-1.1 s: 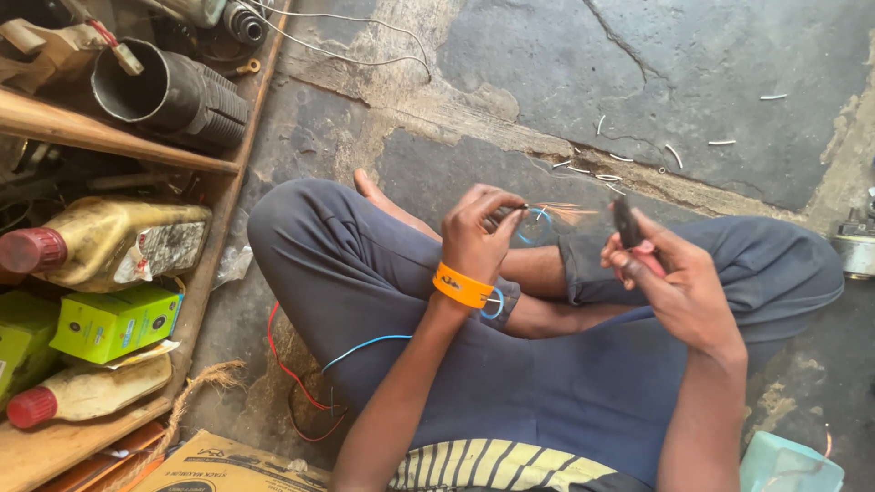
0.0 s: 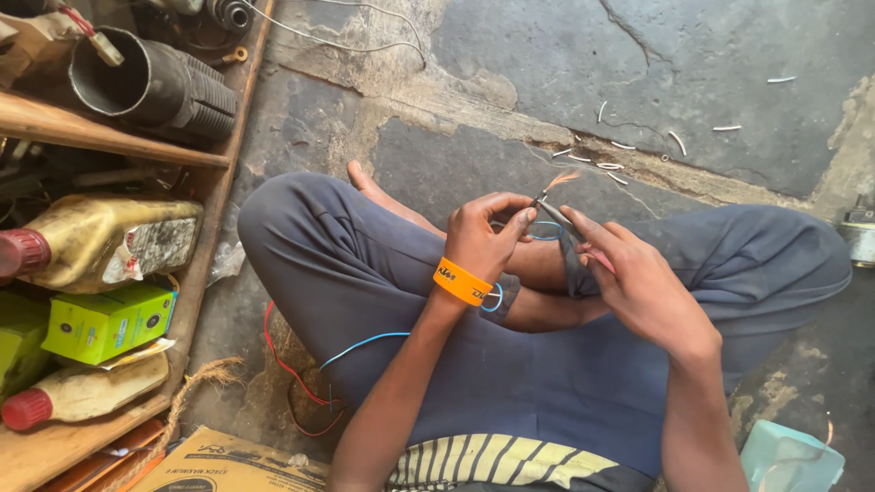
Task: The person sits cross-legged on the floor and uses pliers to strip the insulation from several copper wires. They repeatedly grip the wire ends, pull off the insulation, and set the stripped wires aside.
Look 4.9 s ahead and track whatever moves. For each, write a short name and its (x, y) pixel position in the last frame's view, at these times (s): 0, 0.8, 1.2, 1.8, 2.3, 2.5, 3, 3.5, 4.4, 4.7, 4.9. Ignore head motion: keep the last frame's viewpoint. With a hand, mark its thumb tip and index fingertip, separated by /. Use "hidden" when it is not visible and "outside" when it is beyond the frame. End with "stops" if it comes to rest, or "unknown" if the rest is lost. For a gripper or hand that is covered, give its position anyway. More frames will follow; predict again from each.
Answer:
red-handled needle-nose pliers: (577, 235) (583, 238) (580, 236) (568, 247) (566, 242) (569, 245) (564, 250) (570, 263) stops
blue and black copper wire bundle: (526, 219) (539, 227) (537, 232) (538, 228) (511, 220) (510, 226) (505, 228) (544, 256) (532, 243) (533, 243) (516, 244)
left hand: (533, 211)/(533, 203) (537, 213)/(544, 201) (536, 215)/(545, 208) (528, 207)/(532, 204) (516, 192)/(528, 194) (521, 198)/(531, 205) (517, 201)/(515, 199) (531, 213)/(535, 225) (533, 224)/(543, 221) (531, 222)/(534, 223) (529, 220)/(523, 210)
right hand: (591, 259)/(568, 204) (582, 264)/(576, 208) (590, 259)/(578, 207) (568, 260)/(563, 211) (569, 266)/(569, 215) (572, 268)/(570, 217) (568, 274)/(564, 225) (572, 284)/(573, 242) stops

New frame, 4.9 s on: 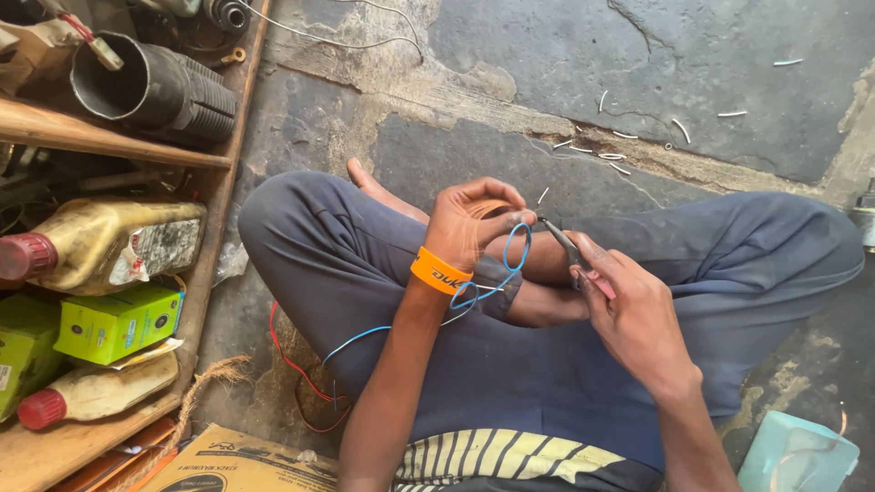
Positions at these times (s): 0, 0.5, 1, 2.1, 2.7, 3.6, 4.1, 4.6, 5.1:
red-handled needle-nose pliers: (574, 256) (629, 297) (588, 267) (566, 265) (614, 239) (588, 280) (564, 275) (574, 214) (545, 191)
blue and black copper wire bundle: (517, 239) (438, 195) (519, 242) (544, 254) (525, 260) (553, 280) (541, 257) (490, 186) (517, 212)
left hand: (529, 214)/(524, 204) (443, 159)/(435, 150) (523, 216)/(517, 189) (549, 208)/(541, 220) (513, 237)/(511, 246) (512, 225)/(519, 229) (538, 235)/(549, 227) (509, 172)/(508, 163) (529, 189)/(526, 186)
right hand: (575, 274)/(577, 231) (622, 300)/(632, 255) (591, 296)/(589, 238) (564, 283)/(568, 236) (600, 252)/(594, 220) (570, 276)/(557, 277) (555, 279)/(542, 251) (574, 238)/(563, 202) (541, 212)/(542, 191)

